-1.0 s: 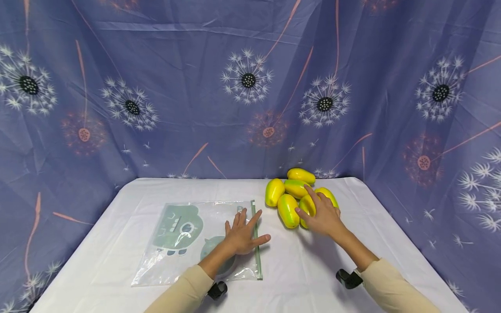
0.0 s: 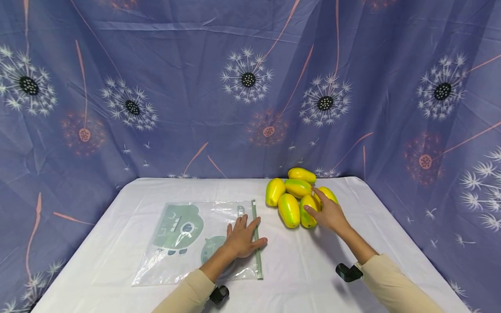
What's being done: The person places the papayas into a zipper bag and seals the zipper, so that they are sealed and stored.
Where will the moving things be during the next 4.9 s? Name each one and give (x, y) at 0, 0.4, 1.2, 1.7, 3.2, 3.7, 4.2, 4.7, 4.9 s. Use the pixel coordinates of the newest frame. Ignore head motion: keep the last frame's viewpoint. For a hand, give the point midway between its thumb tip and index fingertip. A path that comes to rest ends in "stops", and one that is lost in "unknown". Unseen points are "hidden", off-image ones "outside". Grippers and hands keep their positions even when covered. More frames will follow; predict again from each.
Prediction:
yellow-green papaya: (308, 211) (308, 211) (307, 212) (307, 212) (307, 204) (297, 203) (287, 206) (273, 209) (268, 210)
left hand: (263, 231) (263, 231) (261, 230) (258, 231) (254, 228) (250, 220) (247, 218) (245, 214) (245, 214)
right hand: (310, 198) (311, 200) (311, 203) (310, 204) (311, 195) (299, 193) (288, 195) (275, 201) (271, 202)

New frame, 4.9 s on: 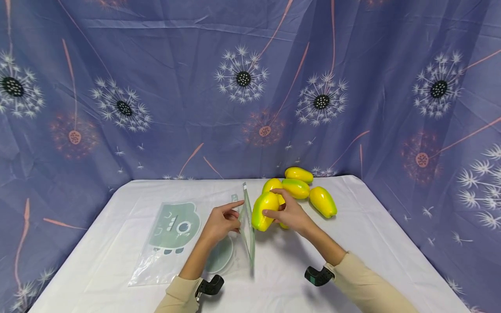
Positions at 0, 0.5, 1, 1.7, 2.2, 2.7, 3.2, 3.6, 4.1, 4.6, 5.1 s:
yellow-green papaya: (265, 211) (257, 216) (254, 224) (248, 233) (245, 236) (240, 237) (233, 241) stops
right hand: (268, 203) (261, 209) (258, 218) (258, 225) (256, 229) (250, 231) (246, 235) (259, 212) (274, 188) (281, 188) (284, 196)

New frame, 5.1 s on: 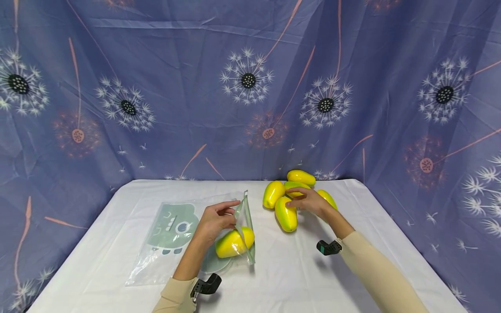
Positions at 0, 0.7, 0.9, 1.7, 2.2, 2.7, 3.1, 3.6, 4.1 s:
yellow-green papaya: (286, 214) (285, 214) (286, 215) (285, 216) (282, 216) (278, 215) (271, 214) (261, 211) (255, 213)
right hand: (287, 198) (285, 202) (286, 203) (285, 205) (282, 207) (281, 207) (277, 207) (267, 205) (262, 209)

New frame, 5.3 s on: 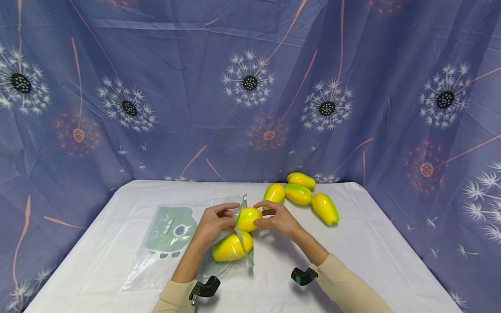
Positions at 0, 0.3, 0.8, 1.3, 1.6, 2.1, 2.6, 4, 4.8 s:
yellow-green papaya: (245, 220) (244, 221) (239, 224) (235, 226) stops
right hand: (253, 217) (252, 219) (249, 224) (246, 228) (245, 230) (242, 230) (257, 211) (327, 198) (334, 209)

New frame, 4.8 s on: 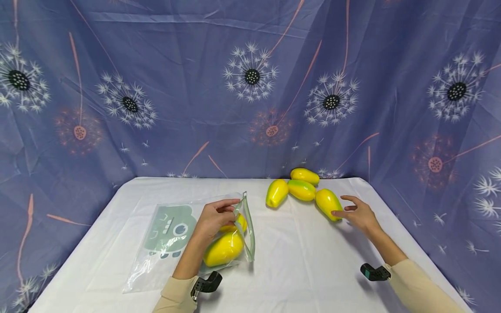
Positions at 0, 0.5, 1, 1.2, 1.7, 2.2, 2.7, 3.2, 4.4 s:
yellow-green papaya: (329, 205) (330, 205) (331, 205) (332, 205) (335, 198) (320, 194) (299, 194) (282, 200) (265, 236)
right hand: (339, 206) (338, 210) (339, 209) (341, 209) (344, 201) (330, 196) (309, 197) (292, 204) (275, 234)

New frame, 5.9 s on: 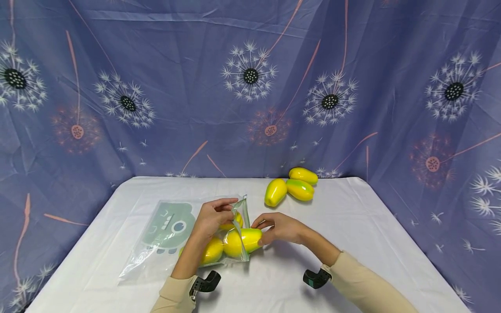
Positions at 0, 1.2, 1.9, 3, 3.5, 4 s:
yellow-green papaya: (243, 242) (231, 245) stops
right hand: (256, 238) (248, 243) (247, 243) (275, 198) (277, 192) (278, 191)

